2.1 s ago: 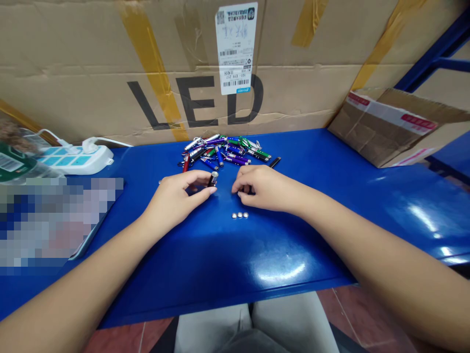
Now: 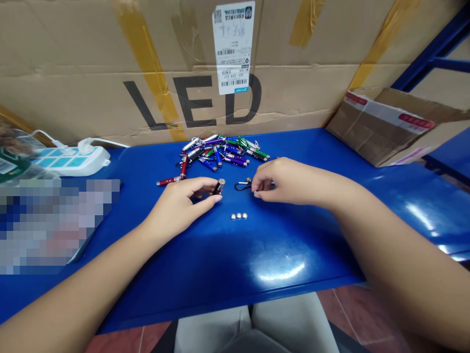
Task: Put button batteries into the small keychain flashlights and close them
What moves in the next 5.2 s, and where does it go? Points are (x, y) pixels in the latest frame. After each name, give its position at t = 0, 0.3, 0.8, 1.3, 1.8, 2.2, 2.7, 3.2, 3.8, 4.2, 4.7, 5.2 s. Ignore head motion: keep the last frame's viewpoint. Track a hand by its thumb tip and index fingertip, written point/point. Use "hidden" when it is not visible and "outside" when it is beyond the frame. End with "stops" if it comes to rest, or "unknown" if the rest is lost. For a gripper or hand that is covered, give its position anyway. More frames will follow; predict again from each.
black keychain flashlight body: (219, 187) (220, 188) (220, 191) (221, 191) (219, 189) (220, 194) (217, 187) (219, 189) (219, 183) (217, 186) (206, 182) (207, 187)
silver flashlight end cap: hidden (244, 177) (235, 178) (225, 182) (227, 181) (225, 186) (228, 184) (229, 188) (228, 181) (228, 184) (215, 176) (218, 182)
black carabiner clip: (243, 185) (243, 185) (243, 185) hidden hidden hidden hidden hidden hidden hidden (242, 185) (233, 187)
left hand: (222, 197)/(221, 187) (223, 197)/(223, 188) (221, 200)/(224, 192) (223, 201)/(224, 194) (222, 197)/(228, 189) (220, 195)/(224, 206) (213, 191)/(221, 182) (210, 193)/(223, 185) (214, 182)/(219, 175) (213, 186)/(215, 190) (210, 182)/(217, 177) (226, 190)/(221, 188)
right hand: (260, 193)/(255, 197) (245, 183)/(234, 177) (238, 174)/(232, 172) (223, 179)/(226, 179) (229, 179)/(230, 183) (228, 183)/(228, 186) (226, 180)/(234, 189) (222, 185)/(237, 193) (225, 178)/(237, 187) (227, 180)/(237, 189) (247, 186)/(246, 183) (242, 185)/(240, 186)

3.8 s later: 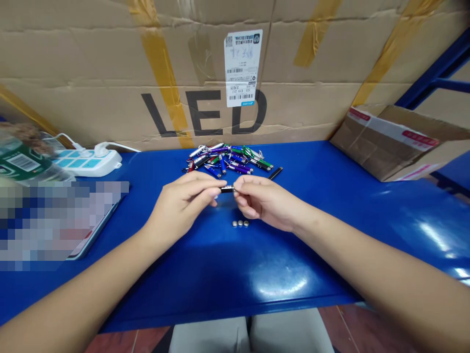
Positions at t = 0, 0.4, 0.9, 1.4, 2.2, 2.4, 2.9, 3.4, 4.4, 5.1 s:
black keychain flashlight body: (222, 189) (220, 192) (210, 187) (211, 193) (212, 195) (213, 196) (212, 195) (215, 197) (207, 186) (207, 190)
silver flashlight end cap: (232, 188) (231, 191) (220, 183) (222, 188) (222, 188) (222, 190) (220, 193) (223, 196) (215, 178) (216, 185)
black carabiner clip: hidden hidden (245, 193) (237, 194) (232, 197) (232, 198) (231, 195) (235, 197) (234, 191) (233, 191)
left hand: (218, 188)/(224, 182) (217, 192)/(219, 196) (214, 188)/(221, 184) (229, 196)/(225, 194) (230, 194)/(221, 208) (230, 196)/(224, 208) (224, 197)/(213, 207) (224, 199)/(215, 207) (228, 190)/(220, 198) (226, 190)/(215, 204)
right hand: (229, 185)/(240, 194) (231, 187)/(240, 197) (250, 194)/(249, 191) (245, 193)/(243, 194) (232, 201)/(238, 200) (233, 201)/(237, 201) (237, 197)/(239, 200) (237, 198)/(244, 205) (234, 199)/(230, 193) (234, 194)/(235, 198)

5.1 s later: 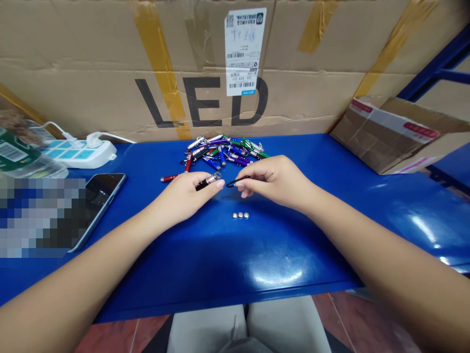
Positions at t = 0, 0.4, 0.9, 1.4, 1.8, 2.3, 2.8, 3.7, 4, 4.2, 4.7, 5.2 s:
black keychain flashlight body: (206, 181) (212, 187) (221, 203) (215, 186) (215, 193) (214, 195) (214, 201) (207, 185) (175, 177) (167, 180) (159, 180) (158, 177)
silver flashlight end cap: (216, 176) (221, 187) (230, 207) (224, 186) (223, 192) (223, 194) (223, 202) (189, 186) (179, 181) (176, 179) (171, 178) (166, 176)
black carabiner clip: (234, 182) (232, 183) (235, 187) (233, 190) (231, 192) (232, 195) (232, 203) (220, 188) (187, 184) (183, 185) (174, 183) (174, 178)
left hand: (226, 182)/(215, 196) (223, 185)/(226, 186) (220, 189)/(224, 189) (235, 210)/(220, 195) (237, 203)/(216, 206) (236, 204)/(214, 208) (239, 215)/(207, 212) (213, 188)/(210, 190) (183, 180)/(185, 179) (174, 183)/(177, 180) (165, 182)/(166, 179) (167, 180)/(161, 179)
right hand: (235, 186)/(236, 190) (232, 186)/(231, 183) (231, 196)/(233, 188) (233, 197)/(233, 193) (233, 197)/(234, 195) (235, 200)/(234, 199) (238, 209)/(235, 203) (236, 190)/(227, 176) (267, 169)/(263, 165) (268, 174)/(264, 171) (269, 177)/(264, 173) (269, 179)/(263, 175)

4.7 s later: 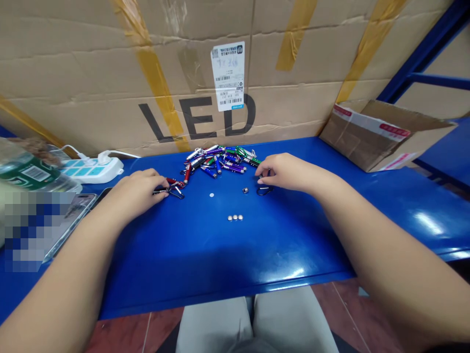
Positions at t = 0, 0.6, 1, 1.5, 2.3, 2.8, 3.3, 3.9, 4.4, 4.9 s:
black keychain flashlight body: (162, 190) (161, 187) hidden hidden hidden hidden hidden hidden hidden (179, 200)
silver flashlight end cap: (172, 187) (168, 186) hidden hidden hidden hidden hidden hidden hidden (187, 193)
black carabiner clip: (175, 192) (175, 187) (187, 189) hidden hidden hidden hidden hidden hidden (197, 188)
red keychain flashlight: (172, 181) (172, 187) (173, 192) stops
silver button battery: (240, 218) (240, 218) (240, 218) (240, 218) (240, 218) (241, 216) (236, 197) (244, 181) (260, 162) (270, 142)
small white disc: (211, 195) (211, 195) (211, 195) (211, 195) (222, 203) (226, 200) (228, 201) (224, 200) (226, 197) (229, 193)
left hand: (167, 191)/(168, 189) (169, 189)/(164, 189) (182, 195)/(172, 193) (219, 197)/(216, 195) (225, 204)/(221, 202) (226, 201)/(228, 198) (229, 205)/(230, 201) (225, 202)/(226, 199) (248, 176)/(250, 180) (271, 175)/(264, 174)
right hand: (261, 181)/(256, 178) (261, 183)/(256, 180) (261, 188)/(258, 188) (261, 189)/(257, 192) (249, 207)/(246, 202) (244, 213)/(242, 219) (237, 197)/(237, 195) (247, 183)/(243, 177) (258, 163)/(258, 157) (270, 144)/(273, 138)

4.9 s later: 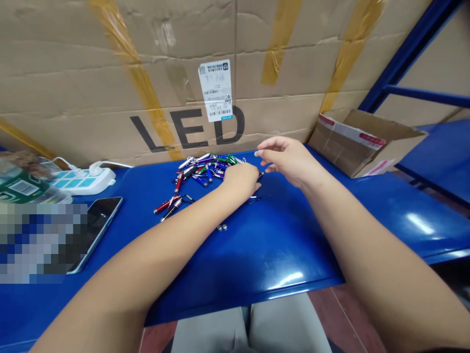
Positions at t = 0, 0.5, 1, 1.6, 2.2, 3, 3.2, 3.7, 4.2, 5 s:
black keychain flashlight body: (261, 175) (207, 187) (196, 200) (196, 202) (203, 203) (209, 198) (209, 199) (209, 202) (211, 202) (205, 196)
silver button battery: (256, 153) (248, 161) (230, 187) (226, 198) (222, 197) (218, 198) (218, 198) (220, 200) (220, 200) hidden
small white disc: (218, 203) (221, 200) (224, 216) stops
left hand: (260, 183)/(254, 182) (219, 189)/(218, 189) (207, 203)/(214, 194) (210, 203)/(209, 200) (211, 204)/(211, 205) (218, 200)/(218, 195) (217, 201)/(219, 196) (220, 203)/(222, 200) (220, 206)/(221, 202) (214, 200)/(211, 195)
right hand: (256, 155)/(259, 149) (247, 160)/(250, 156) (228, 188)/(229, 183) (226, 200)/(222, 194) (222, 198)/(220, 195) (217, 199)/(224, 190) (218, 200)/(224, 193) (220, 204)/(221, 195) (222, 201)/(224, 194) (234, 212)/(229, 217)

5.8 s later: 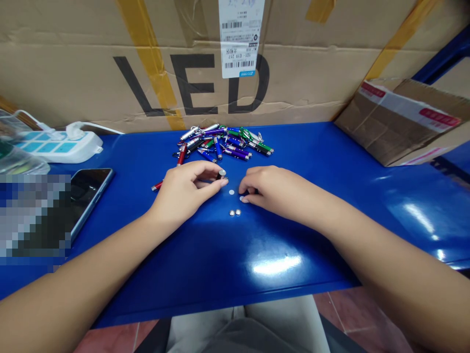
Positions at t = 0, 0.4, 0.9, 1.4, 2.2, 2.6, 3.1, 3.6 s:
small white disc: (231, 192) (231, 192) (231, 192) (230, 193) (229, 192) (223, 198) (222, 200) (221, 208)
right hand: (245, 198)/(241, 197) (248, 195)/(244, 202) (236, 193)/(234, 188) (236, 191)/(232, 192) (233, 189)/(234, 194) (235, 183)/(233, 185) (230, 195)/(222, 200) (230, 203)/(224, 209)

